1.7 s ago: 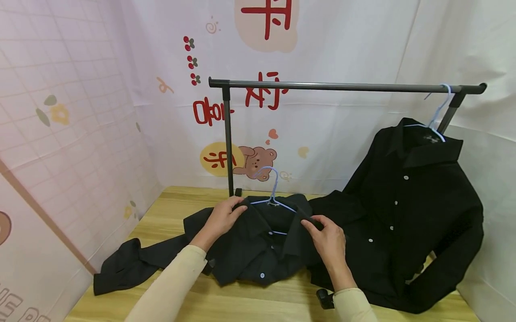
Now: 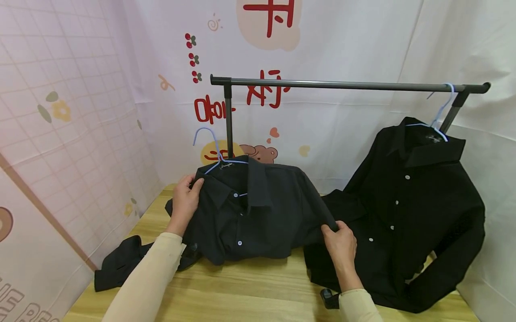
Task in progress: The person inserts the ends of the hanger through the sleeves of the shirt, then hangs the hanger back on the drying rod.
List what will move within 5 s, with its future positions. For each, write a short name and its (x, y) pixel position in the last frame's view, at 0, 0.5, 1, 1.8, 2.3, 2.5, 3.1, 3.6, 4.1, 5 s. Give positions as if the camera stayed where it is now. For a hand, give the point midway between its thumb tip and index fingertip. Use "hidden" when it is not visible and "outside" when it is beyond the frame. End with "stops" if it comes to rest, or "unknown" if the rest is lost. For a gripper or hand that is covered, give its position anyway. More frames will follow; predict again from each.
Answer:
black button-up shirt: (244, 224) (245, 220) (244, 221) (241, 217) (243, 223) (241, 222) (240, 221) (241, 221) (246, 228) (254, 246)
light blue hanger: (221, 160) (220, 158) (220, 160) (206, 159) (225, 167) (220, 163) (219, 164) (219, 164) (231, 171) (252, 191)
left hand: (201, 178) (200, 178) (201, 180) (189, 181) (203, 182) (201, 180) (198, 180) (199, 181) (210, 184) (229, 200)
right hand: (330, 227) (335, 223) (325, 232) (344, 193) (335, 203) (320, 219) (298, 242) (324, 202) (315, 200) (298, 221)

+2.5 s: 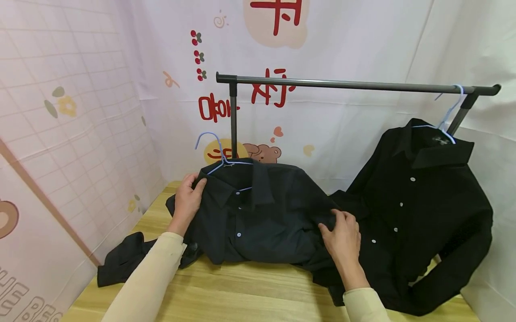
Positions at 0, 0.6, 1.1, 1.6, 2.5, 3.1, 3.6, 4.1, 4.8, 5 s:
black button-up shirt: (244, 221) (243, 220) (245, 221) (250, 227) (257, 245) (257, 248) (259, 250) (263, 242) (273, 233) (279, 228)
light blue hanger: (224, 162) (223, 163) (223, 163) (235, 170) (256, 190) (266, 195) (284, 195) (310, 185) (335, 186) (350, 187)
left hand: (204, 178) (202, 179) (203, 179) (214, 183) (233, 199) (243, 201) (224, 199) (203, 207) (188, 218) (184, 226)
right hand: (324, 220) (301, 242) (328, 203) (319, 201) (301, 221) (299, 220) (315, 222) (337, 217) (356, 222) (364, 224)

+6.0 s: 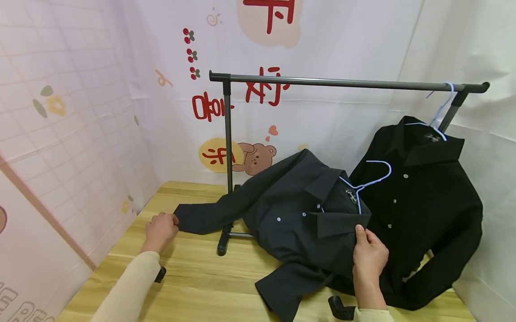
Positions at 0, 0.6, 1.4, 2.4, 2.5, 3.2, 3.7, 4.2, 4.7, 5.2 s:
light blue hanger: (357, 188) (355, 190) (355, 189) (362, 191) (363, 192) (368, 197) (370, 199) (366, 199) stops
left hand: (176, 226) (248, 217) (251, 216) (228, 188) (230, 191) (216, 209) (208, 179) (203, 214) (200, 207) (180, 199)

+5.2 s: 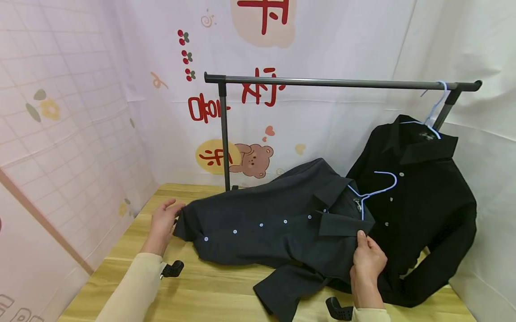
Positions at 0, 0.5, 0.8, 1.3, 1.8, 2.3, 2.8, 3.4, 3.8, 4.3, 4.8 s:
left hand: (177, 201) (183, 233) (172, 217) (158, 178) (171, 222) (196, 247) (196, 239) (182, 203) (189, 230) (193, 249) (183, 212)

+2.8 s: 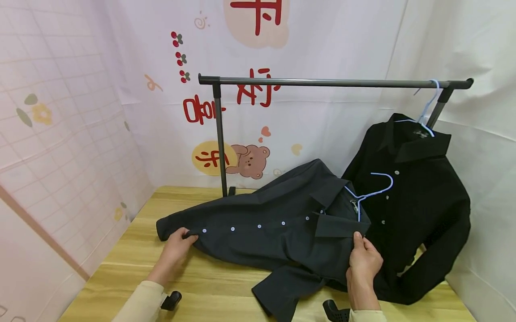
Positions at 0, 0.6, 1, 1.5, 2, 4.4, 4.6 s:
left hand: (192, 241) (178, 205) (186, 233) (190, 252) (179, 214) (166, 219) (184, 222)

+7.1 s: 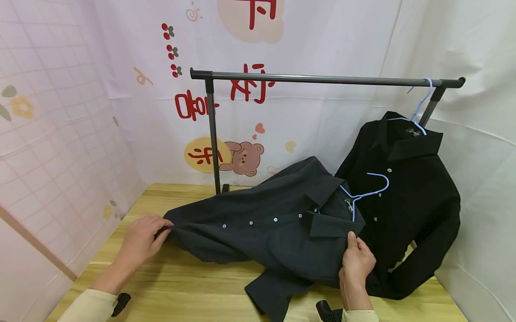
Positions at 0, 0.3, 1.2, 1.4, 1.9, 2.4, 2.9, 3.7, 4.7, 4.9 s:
left hand: (169, 232) (177, 259) (194, 257) (187, 243) (165, 229) (158, 258) (161, 244) (156, 273) (142, 245) (140, 267)

